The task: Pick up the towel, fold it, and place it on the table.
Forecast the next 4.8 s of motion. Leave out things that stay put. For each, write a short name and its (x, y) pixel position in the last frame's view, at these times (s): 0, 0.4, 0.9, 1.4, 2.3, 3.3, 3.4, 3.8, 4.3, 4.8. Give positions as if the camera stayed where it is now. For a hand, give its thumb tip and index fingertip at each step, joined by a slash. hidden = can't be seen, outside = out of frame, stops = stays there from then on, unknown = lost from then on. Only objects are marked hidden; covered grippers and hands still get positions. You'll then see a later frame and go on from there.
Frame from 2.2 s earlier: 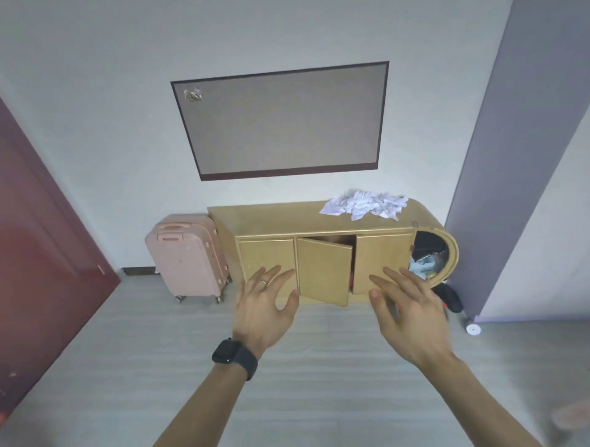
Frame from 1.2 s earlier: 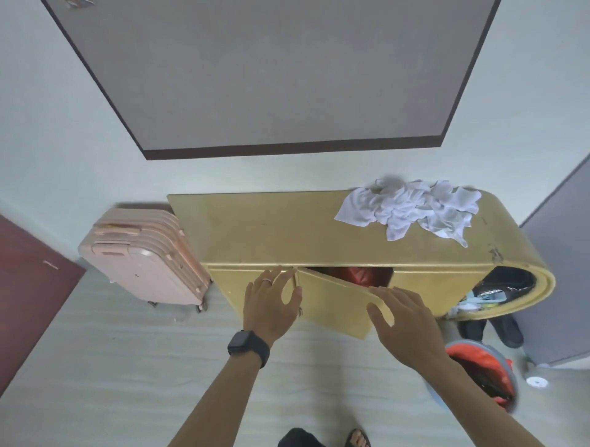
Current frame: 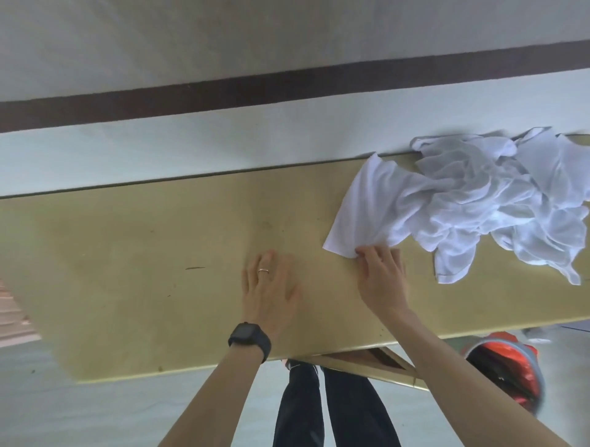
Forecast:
small white towel: (373, 207) (351, 238) (316, 277) (286, 222) (298, 301) (296, 274) (296, 273) stops
left hand: (295, 287)/(289, 259) (308, 272)/(310, 275) (221, 298)/(240, 292) (166, 183)/(173, 178) (242, 359)/(246, 356) (236, 252)/(242, 248) (236, 253)/(242, 248) (239, 252)/(239, 247) (282, 286)/(274, 257) (271, 280)/(269, 256)
right hand: (365, 260)/(361, 255) (347, 285)/(344, 283) (386, 302)/(382, 296) (409, 167)/(399, 164) (374, 350)/(370, 348) (349, 237)/(345, 236) (348, 236)/(344, 236) (346, 235)/(346, 235) (316, 277)/(327, 250) (321, 281)/(331, 257)

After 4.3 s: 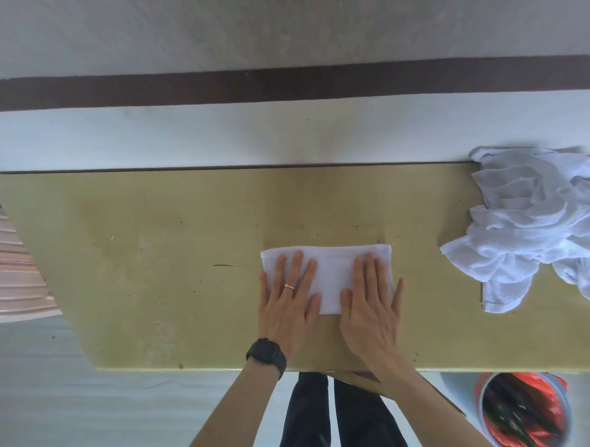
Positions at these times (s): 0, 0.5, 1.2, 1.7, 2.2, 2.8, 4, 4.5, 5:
small white towel: (327, 278) (330, 278) (335, 269) (338, 294) (340, 302) (341, 280) stops
left hand: (313, 294)/(307, 262) (302, 286)/(302, 260) (305, 311)/(310, 296) (306, 362)/(314, 345) (321, 353)/(321, 344) (314, 252)/(310, 252) (329, 281)/(325, 250) (324, 276)/(310, 245) (323, 263)/(312, 259)
right hand: (352, 289)/(365, 261) (357, 295)/(369, 269) (352, 286)/(347, 258) (363, 369)/(361, 344) (376, 360)/(370, 351) (375, 253)/(369, 255) (355, 276)/(361, 248) (361, 273)/(381, 247) (355, 265)/(365, 262)

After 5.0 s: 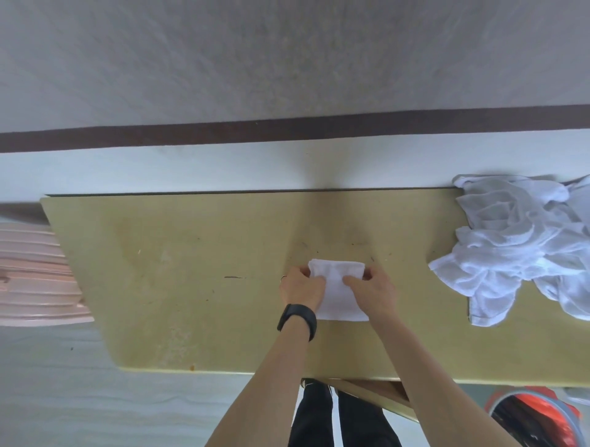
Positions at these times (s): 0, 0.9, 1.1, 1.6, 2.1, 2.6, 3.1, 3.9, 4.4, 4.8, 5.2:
left hand: (321, 276)/(311, 272) (99, 368)/(118, 307) unknown
right hand: (350, 278)/(359, 275) (307, 327)/(266, 303) outside unknown

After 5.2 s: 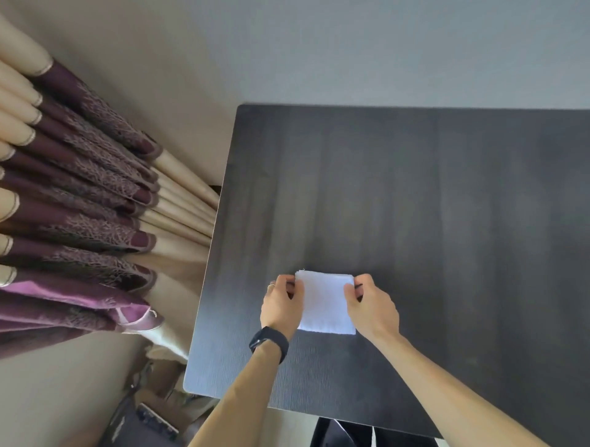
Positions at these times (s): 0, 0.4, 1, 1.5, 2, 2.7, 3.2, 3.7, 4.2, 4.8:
small white towel: (325, 302) (325, 301) (329, 304) (363, 361) hidden hidden hidden hidden hidden hidden
left hand: (298, 279)/(297, 282) (315, 306)/(304, 273) (314, 305)/(304, 273) (551, 382)/(558, 332) unknown
right hand: (352, 284)/(353, 290) (344, 308)/(347, 280) (348, 306)/(356, 278) outside unknown

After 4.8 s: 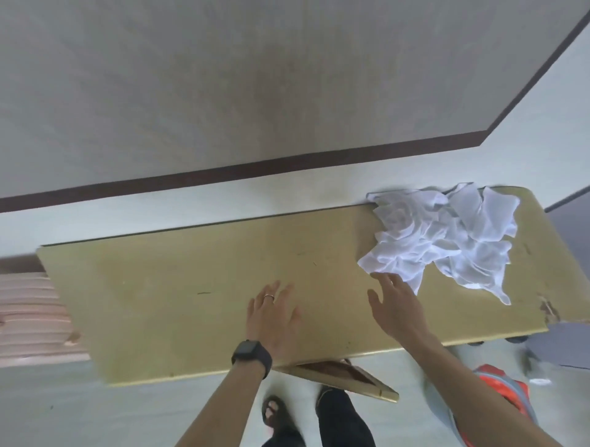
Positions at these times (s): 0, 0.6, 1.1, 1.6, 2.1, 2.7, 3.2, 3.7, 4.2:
small white towel: (392, 255) (375, 255) (310, 273) (273, 288) (241, 246) (260, 275) (267, 306) (271, 297) (270, 298)
left hand: (297, 304)/(291, 280) (300, 299)/(293, 272) (305, 241)/(310, 242) (210, 254)/(215, 250) (192, 227)/(196, 224) (217, 314)/(220, 320) (228, 315)/(230, 315) (230, 280)/(235, 278) (234, 283)/(236, 277)
right hand: (371, 291)/(373, 274) (381, 258)/(376, 257) (323, 244)/(321, 245) (318, 282)/(312, 278) (313, 216)/(312, 217) (318, 306)/(316, 304) (316, 317)/(315, 317) (314, 276)/(311, 274) (311, 278)/(310, 273)

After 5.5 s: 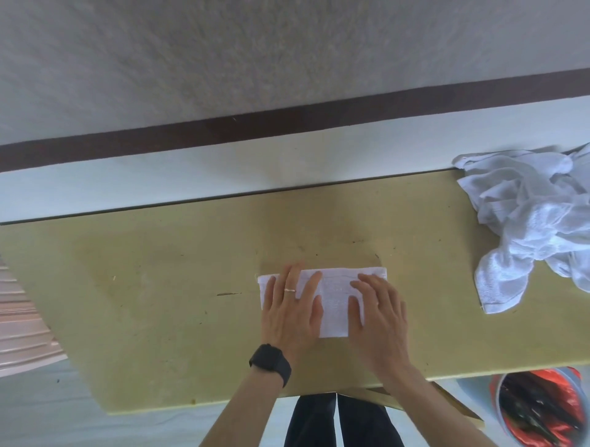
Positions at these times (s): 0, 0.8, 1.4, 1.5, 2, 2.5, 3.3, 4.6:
small white towel: (330, 301) (321, 299) (324, 293) (328, 309) (329, 325) (328, 301) (327, 299) (331, 321)
left hand: (314, 298)/(313, 275) (285, 308)/(290, 291) (315, 385)/(311, 345) (309, 384)/(314, 364) (318, 379)/(320, 376) (302, 278)/(296, 278) (299, 277)/(284, 273) (300, 297)/(294, 296)
right hand: (357, 299)/(357, 284) (340, 280)/(344, 261) (348, 385)/(355, 337) (355, 382)/(357, 349) (371, 381)/(365, 371) (356, 276)/(352, 281) (353, 271)/(365, 278) (355, 291)/(354, 287)

